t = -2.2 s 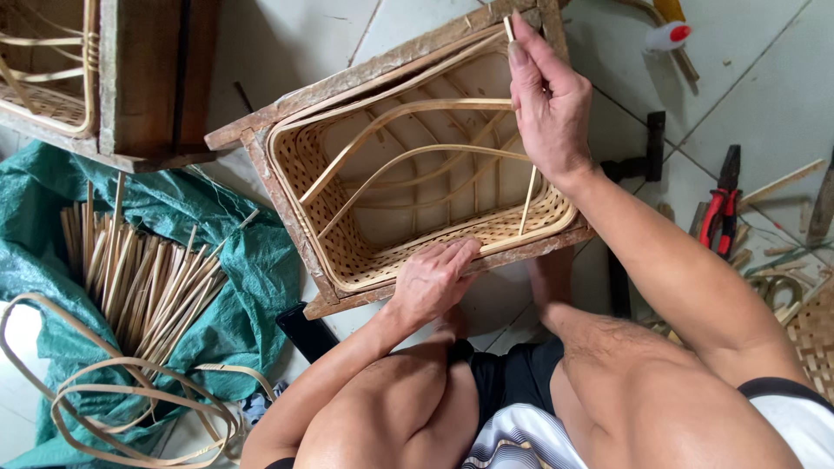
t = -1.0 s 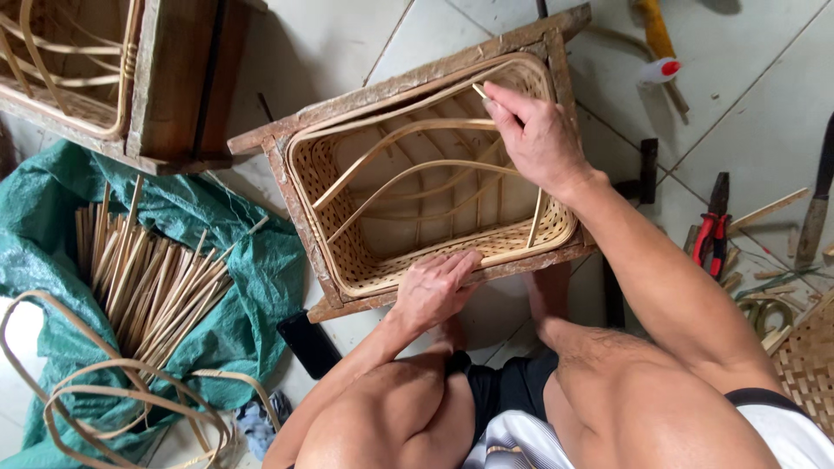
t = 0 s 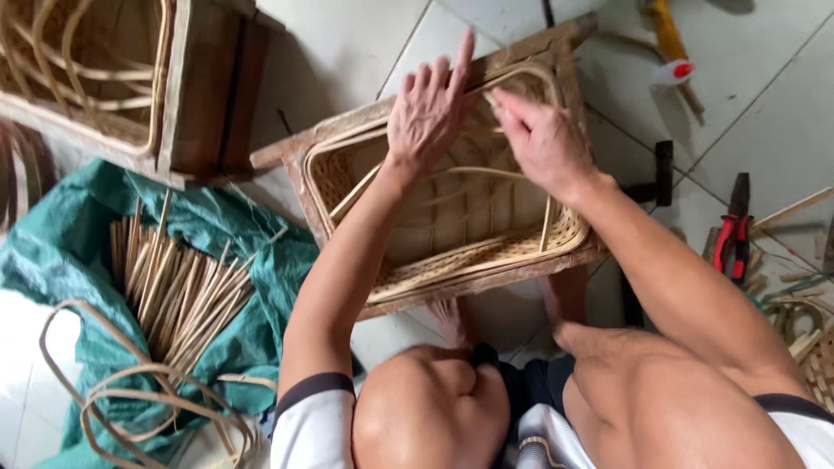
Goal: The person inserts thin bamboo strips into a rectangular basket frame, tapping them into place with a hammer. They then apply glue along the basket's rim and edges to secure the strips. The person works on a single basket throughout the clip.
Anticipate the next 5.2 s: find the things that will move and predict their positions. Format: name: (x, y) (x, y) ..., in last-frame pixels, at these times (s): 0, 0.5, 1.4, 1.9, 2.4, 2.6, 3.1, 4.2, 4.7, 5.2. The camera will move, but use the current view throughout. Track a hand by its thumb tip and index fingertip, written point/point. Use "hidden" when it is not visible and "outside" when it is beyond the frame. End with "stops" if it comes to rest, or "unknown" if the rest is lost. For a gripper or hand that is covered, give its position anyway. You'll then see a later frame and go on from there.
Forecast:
thin bamboo strip: (541, 163) (541, 154) (533, 154) (585, 144) stops
thin bamboo strip: hidden hidden hidden hidden hidden hidden (748, 313) hidden (535, 168) (538, 168)
left hand: (469, 88)/(465, 28) (423, 109)/(399, 58) (449, 102)/(402, 86) (459, 102)/(417, 88) (477, 200)/(467, 150) (467, 270)/(458, 225) (486, 264)/(485, 217) (493, 288)/(489, 255) (490, 294)/(488, 266) (495, 291)/(486, 263)
right hand: (506, 114)/(498, 102) (503, 113)/(497, 98) (477, 83)/(487, 63) (557, 119)/(591, 29) (788, 357)/(794, 372) (732, 336)/(722, 344) (762, 319)/(772, 317) (773, 264)/(783, 253) (506, 87)/(508, 53) (508, 98)/(505, 71)

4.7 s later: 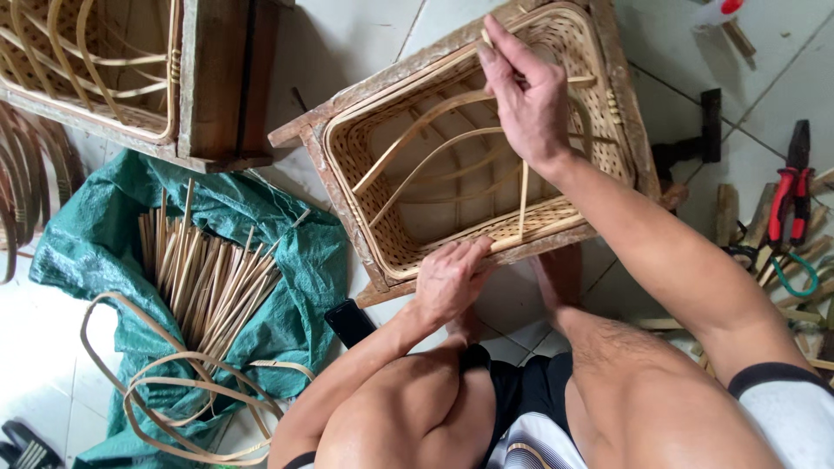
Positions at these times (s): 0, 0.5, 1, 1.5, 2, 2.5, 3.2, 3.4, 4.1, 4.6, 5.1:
dark-handled hammer: (667, 176) (667, 176) (667, 176) (667, 176) (684, 234) (796, 172) (603, 49) (625, 52) (458, 115) (468, 190) (385, 209)
left hand: (492, 272)/(487, 243) (494, 268)/(484, 239) (447, 88)/(473, 33) (443, 78)/(418, 46) (439, 85)/(411, 52) (425, 86)/(409, 54) (428, 90)/(407, 67) (433, 92)/(410, 69) (434, 295)/(418, 260) (377, 263)/(349, 244) (333, 259)/(356, 242)
right hand: (486, 56)/(486, 21) (491, 68)/(486, 41) (476, 80)/(474, 56) (586, 100)/(591, 71) (658, 227)/(676, 213) (757, 188)/(754, 160) (581, 51)/(578, 63) (610, 45)/(606, 43) (438, 118)/(423, 90) (455, 208)/(428, 162) (354, 224)/(326, 195)

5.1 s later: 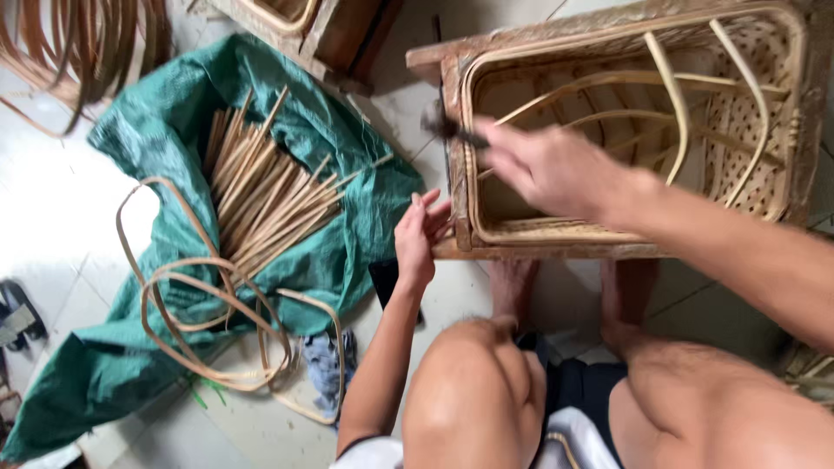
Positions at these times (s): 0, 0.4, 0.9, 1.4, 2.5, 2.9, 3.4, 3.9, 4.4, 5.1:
dark-handled hammer: (521, 159) (662, 257) (693, 376) (658, 359) (531, 257) (536, 263) (530, 91) (785, 400) (672, 381) (659, 369)
left hand: (415, 197)/(437, 190) (442, 219)/(439, 212) (470, 228)/(452, 217) (442, 220)/(433, 213) (511, 353)/(495, 335) (480, 257)/(460, 231) (452, 234)/(431, 204) (520, 269)/(532, 239) (526, 264)/(532, 235) (532, 270)/(544, 242)
right hand: (497, 160)/(474, 122) (627, 263)/(620, 216) (687, 365)/(707, 356) (664, 352)/(691, 337) (512, 272)/(508, 240) (513, 273)/(511, 239) (506, 80)/(510, 81) (780, 377)/(818, 359) (677, 368)/(690, 365) outside

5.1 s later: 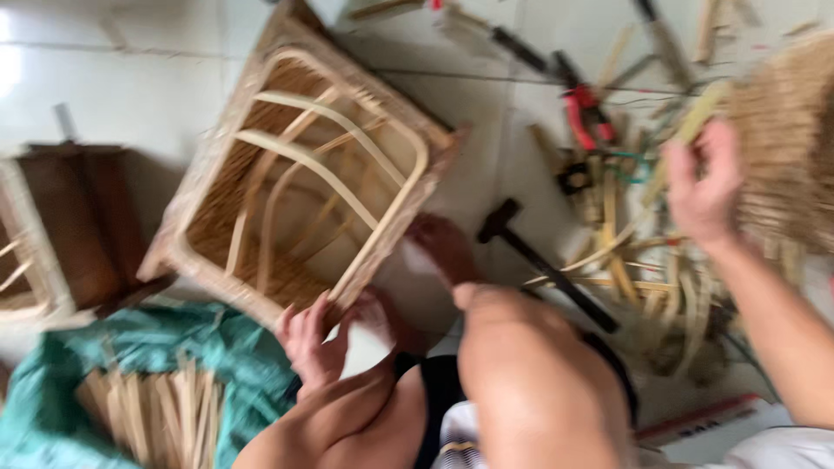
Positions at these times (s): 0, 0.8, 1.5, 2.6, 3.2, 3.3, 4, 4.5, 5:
thin bamboo strip: (684, 137) (260, 206) (298, 197) (277, 204) stops
thin bamboo strip: hidden hidden hidden hidden hidden hidden (253, 236) (291, 224) (272, 238)
left hand: (351, 310)/(325, 292) (350, 322)/(318, 300) (231, 184)/(194, 164) (260, 277)/(239, 256) (335, 325)/(311, 305) (337, 326)/(308, 305) (340, 332)/(311, 315) (200, 227)/(183, 194) (198, 249)/(187, 224)
right hand: (679, 149)/(686, 149) (232, 181)/(205, 159) (257, 172)/(241, 153) (520, 91)/(529, 84) unknown

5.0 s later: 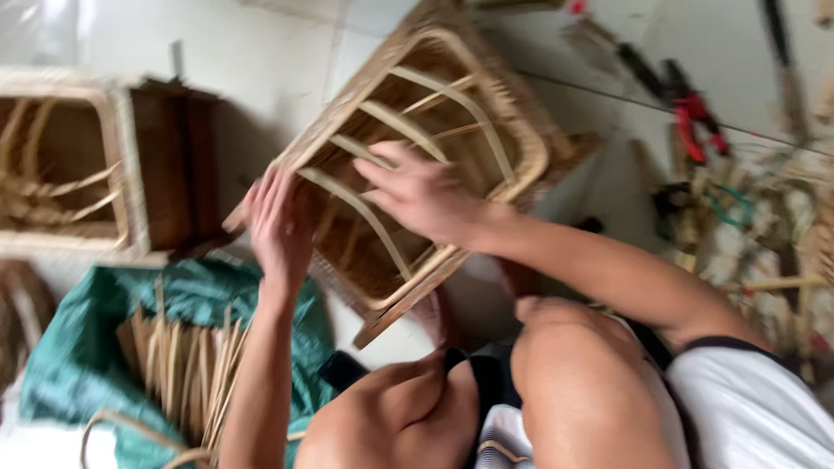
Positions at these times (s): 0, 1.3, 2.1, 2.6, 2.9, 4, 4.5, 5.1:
dark-handled hammer: (589, 228) (500, 256) (628, 194) (615, 146) (346, 153) (303, 154) (259, 171) (335, 290)
left hand: (300, 206)/(297, 180) (410, 347)/(384, 285) (358, 302)/(326, 286) (356, 293)/(340, 272) (318, 259)/(308, 243) (317, 258)/(305, 239) (322, 266)/(308, 247) (344, 315)/(349, 298)
right hand: (386, 187)/(373, 161) (508, 269)/(482, 241) (624, 206)/(615, 179) (588, 146)/(594, 146) (358, 164)/(325, 140) (296, 160)/(272, 139) (252, 182)/(236, 168) (338, 303)/(311, 279)

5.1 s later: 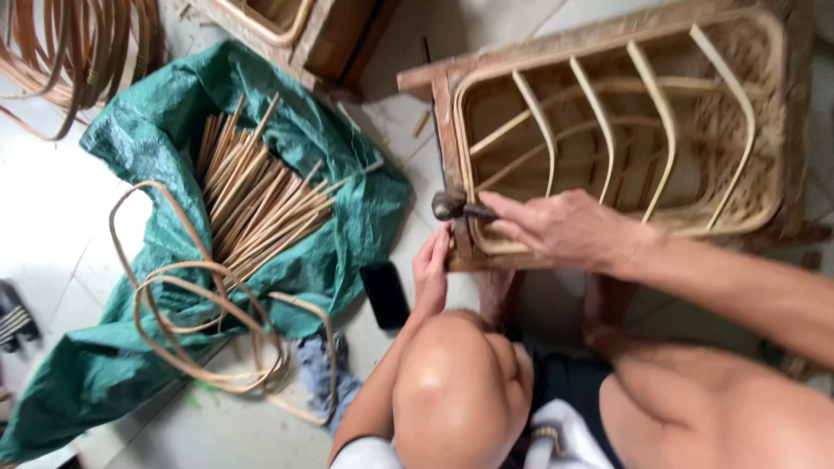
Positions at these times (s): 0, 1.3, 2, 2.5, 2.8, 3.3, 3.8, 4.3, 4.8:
rectangular woven basket in wooden frame: (619, 137) (619, 137) (619, 137) (619, 137) (619, 137) (607, 121) (586, 100) (601, 112) (599, 109)
dark-handled hammer: (521, 221) (619, 231) outside (785, 345) (766, 347) outside outside outside outside
left hand: (440, 234)/(448, 220) (523, 288)/(524, 247) (520, 278)/(541, 255) (590, 344)/(608, 280) (573, 332)/(589, 264) (482, 222)/(498, 194) (486, 185)/(471, 163) (511, 116)/(501, 82) (510, 115)/(503, 89)
right hand: (500, 232)/(485, 190) (617, 242)/(612, 199) (832, 301)/(823, 279) (769, 337)/(794, 310) (747, 339)/(771, 304) outside (829, 27)/outside (823, 256)/(827, 252) (808, 249)/(831, 217)

